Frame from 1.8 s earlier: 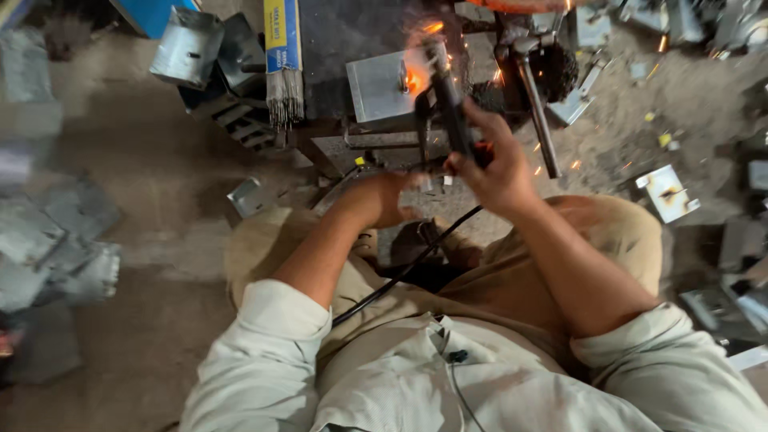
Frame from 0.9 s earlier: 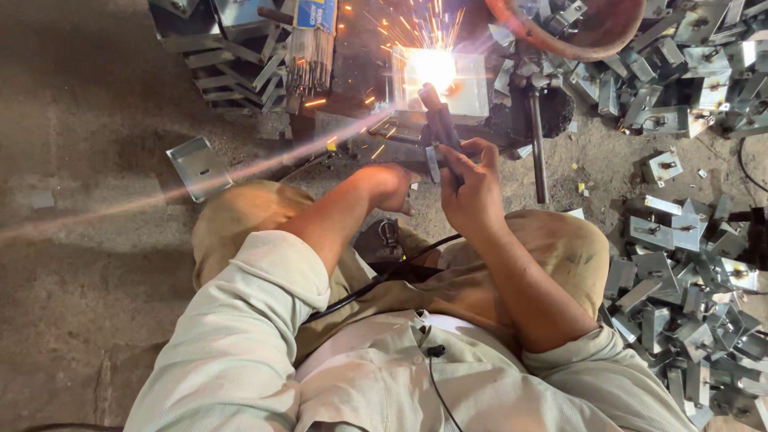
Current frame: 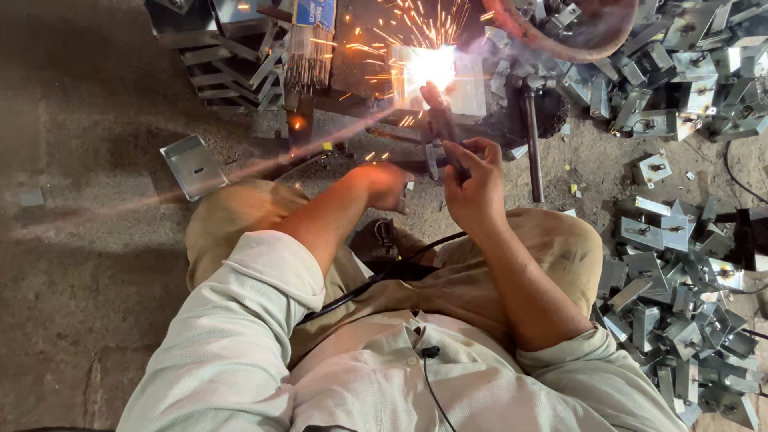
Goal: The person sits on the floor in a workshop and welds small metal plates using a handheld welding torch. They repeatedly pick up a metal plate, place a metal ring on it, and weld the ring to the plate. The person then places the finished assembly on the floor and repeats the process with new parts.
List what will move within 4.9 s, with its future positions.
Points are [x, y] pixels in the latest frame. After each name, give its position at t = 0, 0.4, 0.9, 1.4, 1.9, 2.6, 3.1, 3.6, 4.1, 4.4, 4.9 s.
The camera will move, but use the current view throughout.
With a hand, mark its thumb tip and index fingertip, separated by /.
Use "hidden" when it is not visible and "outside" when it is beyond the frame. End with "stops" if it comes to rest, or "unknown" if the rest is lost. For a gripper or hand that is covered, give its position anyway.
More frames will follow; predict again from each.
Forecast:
black welding electrode holder: [442, 130] [446, 128] [534, 106] [655, 249] [550, 301] [534, 299] stops
tray-shaped metal plate: [439, 80] [439, 80] [439, 80] [440, 92] [462, 119] hidden hidden hidden hidden hidden hidden
tray-shaped metal plate: [193, 167] [193, 167] [193, 167] [193, 167] [193, 167] [193, 167] [193, 167] [193, 167] [193, 167] [188, 171] [208, 97]
left hand: [405, 217]/[411, 192] [404, 215]/[408, 187] [408, 201]/[410, 167] [378, 135]/[393, 41] [416, 167]/[464, 111] [504, 218]/[521, 189] [256, 245]/[246, 229] [248, 238]/[235, 228] [242, 228]/[230, 217] [228, 219]/[221, 203] [170, 136]/[160, 130]
right hand: [450, 169]/[446, 144] [454, 170]/[449, 144] [528, 156]/[554, 115] [693, 264]/[641, 238] [551, 315]/[527, 302] [625, 336]/[606, 342] [524, 203]/[517, 221] [324, 208]/[331, 210] [236, 196]/[236, 180] [245, 184]/[247, 171] [389, 148]/[396, 124]

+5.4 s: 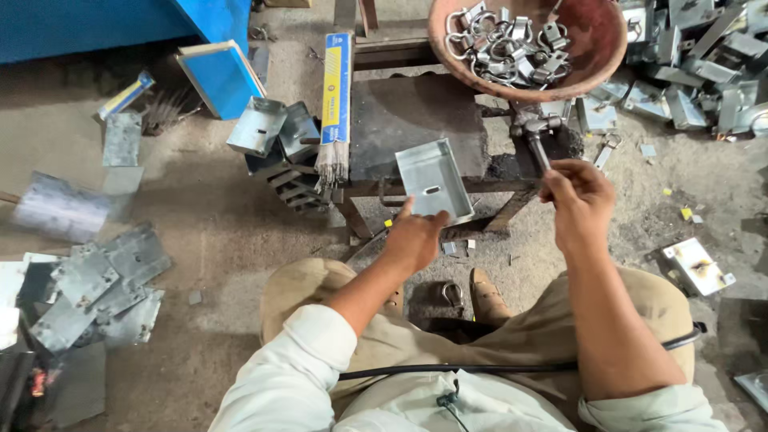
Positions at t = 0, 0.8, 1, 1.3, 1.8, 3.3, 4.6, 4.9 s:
tray-shaped metal plate: [434, 182] [439, 199] [457, 211] [459, 211] [436, 205] [418, 193] [420, 186] [420, 187]
metal ring with tab: hidden hidden hidden [457, 55] [475, 124] [418, 166] [412, 166] [412, 169]
metal-handled hammer: [539, 149] [539, 149] [539, 149] [539, 149] [539, 149] [602, 225] [474, 174] [503, 191]
left hand: [429, 230]/[445, 217] [494, 87]/[486, 74] [467, 96]/[450, 76] [453, 102]/[444, 81] [458, 114]/[455, 117] [420, 147]/[418, 148] [404, 152]/[401, 140] [401, 157]/[397, 152]
right hand: [551, 172]/[551, 165] [449, 224]/[453, 196] [457, 221]/[459, 195] [459, 221]/[462, 196] [493, 179]/[517, 149] [644, 219]/[661, 188] [509, 222]/[521, 195] [516, 224]/[522, 217]

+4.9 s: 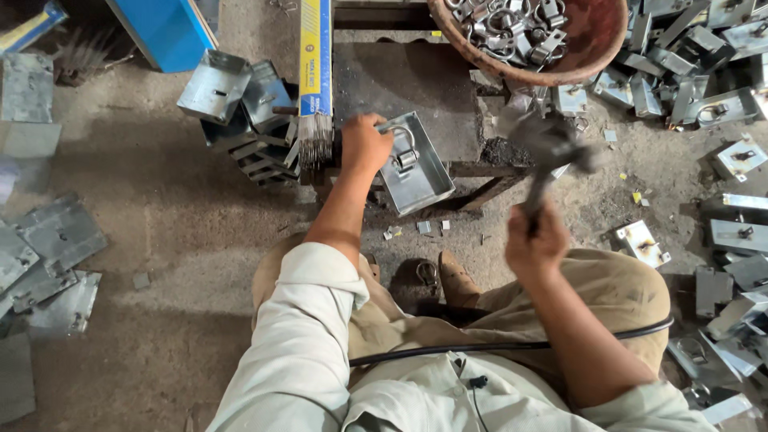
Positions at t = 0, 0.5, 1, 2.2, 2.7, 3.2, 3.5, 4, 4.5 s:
black welding electrode holder: hidden hidden hidden hidden [530, 156] [452, 162] [446, 163] [445, 161] [449, 166]
tray-shaped metal plate: [412, 164] [412, 176] [416, 125] [403, 124] stops
metal ring with tab: [402, 145] [402, 157] [415, 121] hidden hidden hidden hidden hidden hidden
metal-handled hammer: [540, 178] [523, 157] [548, 149] [553, 164] stops
left hand: [391, 132]/[386, 126] [392, 135]/[387, 129] [420, 174]/[412, 158] [397, 107]/[397, 102] [395, 112]/[393, 108] [393, 114]/[391, 111] [388, 116]/[388, 111] [388, 117]/[386, 114] [390, 128]/[387, 113]
right hand: [515, 206]/[522, 199] [524, 194]/[535, 170] [538, 188]/[544, 169] [690, 241]/[671, 233] [526, 161]/[523, 145] [438, 187]/[458, 163] [431, 188]/[447, 162] stops

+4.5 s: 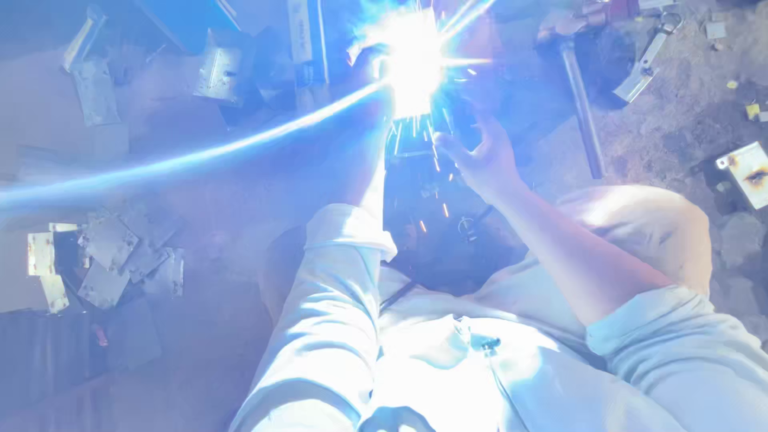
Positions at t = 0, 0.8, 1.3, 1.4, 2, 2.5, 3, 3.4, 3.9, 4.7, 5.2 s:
black welding electrode holder: [454, 114] [456, 106] [508, 69] [510, 60] [536, 48] [537, 56] [459, 101] [454, 121] [453, 112] [493, 63] [415, 122]
tray-shaped metal plate: [412, 62] [412, 62] [412, 62] [412, 62] [371, 61] [405, 54] [415, 76] stops
left hand: [399, 71]/[391, 53] [401, 54]/[369, 44] [392, 57]/[362, 47] [392, 72]/[354, 65] [347, 94]/[343, 90] [367, 105]/[373, 78] [357, 131]/[330, 68] [305, 108]/[293, 102] [307, 102]/[298, 98] [323, 102]/[315, 100] [337, 100]/[330, 102]
right hand: [438, 137]/[459, 97] [442, 135]/[467, 95] [495, 92]/[521, 61] [497, 91]/[524, 59] [529, 88]/[552, 54] [531, 90]/[548, 63] [452, 134]/[483, 101] [440, 144]/[468, 110] [447, 143]/[469, 110] [491, 99]/[496, 61] [437, 163]/[421, 140]

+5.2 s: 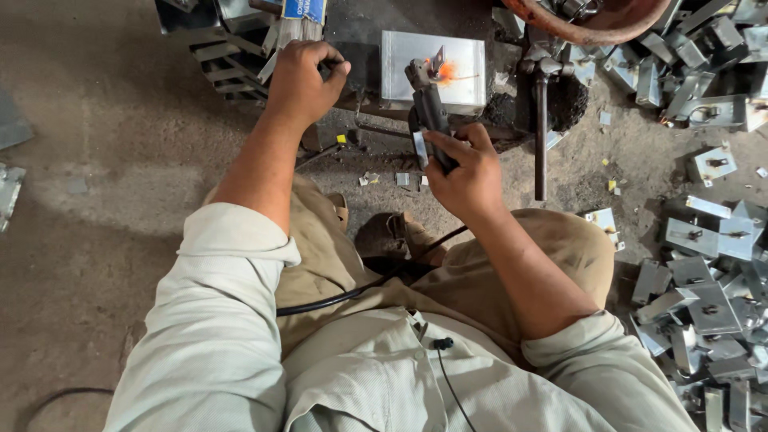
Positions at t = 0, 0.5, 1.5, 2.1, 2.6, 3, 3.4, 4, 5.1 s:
black welding electrode holder: [430, 114] [441, 111] [455, 109] [611, 132] [657, 288] [573, 303] [570, 307] hidden hidden
tray-shaped metal plate: [433, 68] [433, 68] [433, 68] [440, 74] [453, 83] [564, 175] hidden hidden hidden
left hand: [346, 66]/[337, 65] [332, 55]/[324, 55] [326, 47]/[318, 47] [395, 112]/[387, 24] [401, 117]/[418, 33] [493, 181]/[556, 141] [664, 316]/[712, 299] [336, 164]/[337, 141] [222, 27]/[217, 12]
right hand: [437, 160]/[431, 133] [441, 148]/[437, 119] [449, 145]/[449, 116] [675, 159]/[597, 141] [696, 303]/[655, 286] [602, 313]/[571, 300] [601, 315]/[570, 315] [645, 309]/[648, 307] [525, 199]/[536, 181]

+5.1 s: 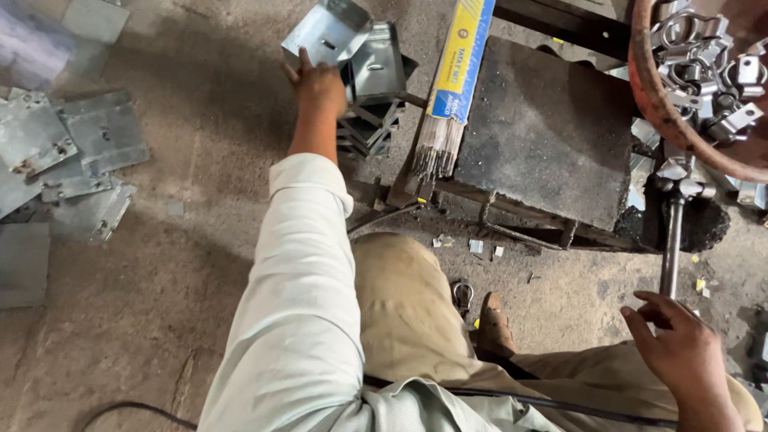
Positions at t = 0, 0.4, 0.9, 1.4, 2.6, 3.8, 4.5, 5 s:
tray-shaped metal plate: [326, 34] [407, 141] [560, 262] [579, 250] [561, 212] [559, 236] [531, 220] [520, 218]
metal ring with tab: hidden hidden hidden hidden [637, 104] [545, 253] [533, 180] [527, 179]
metal-handled hammer: [673, 234] [673, 234] [673, 234] [673, 234] [673, 234] [673, 234] [655, 211] outside
left hand: [336, 88]/[334, 73] [376, 107]/[385, 99] [544, 303]/[540, 300] [545, 300]/[538, 295] [638, 150]/[641, 127] [576, 276]/[558, 260] [547, 159]/[540, 155] [538, 160]/[535, 159]
right hand: [627, 313]/[640, 296] [624, 297]/[634, 271] [555, 257]/[540, 246] [534, 257]/[542, 236] [549, 269]/[546, 256] [607, 244]/[615, 225] [632, 247]/[656, 228] [752, 374]/[759, 363]

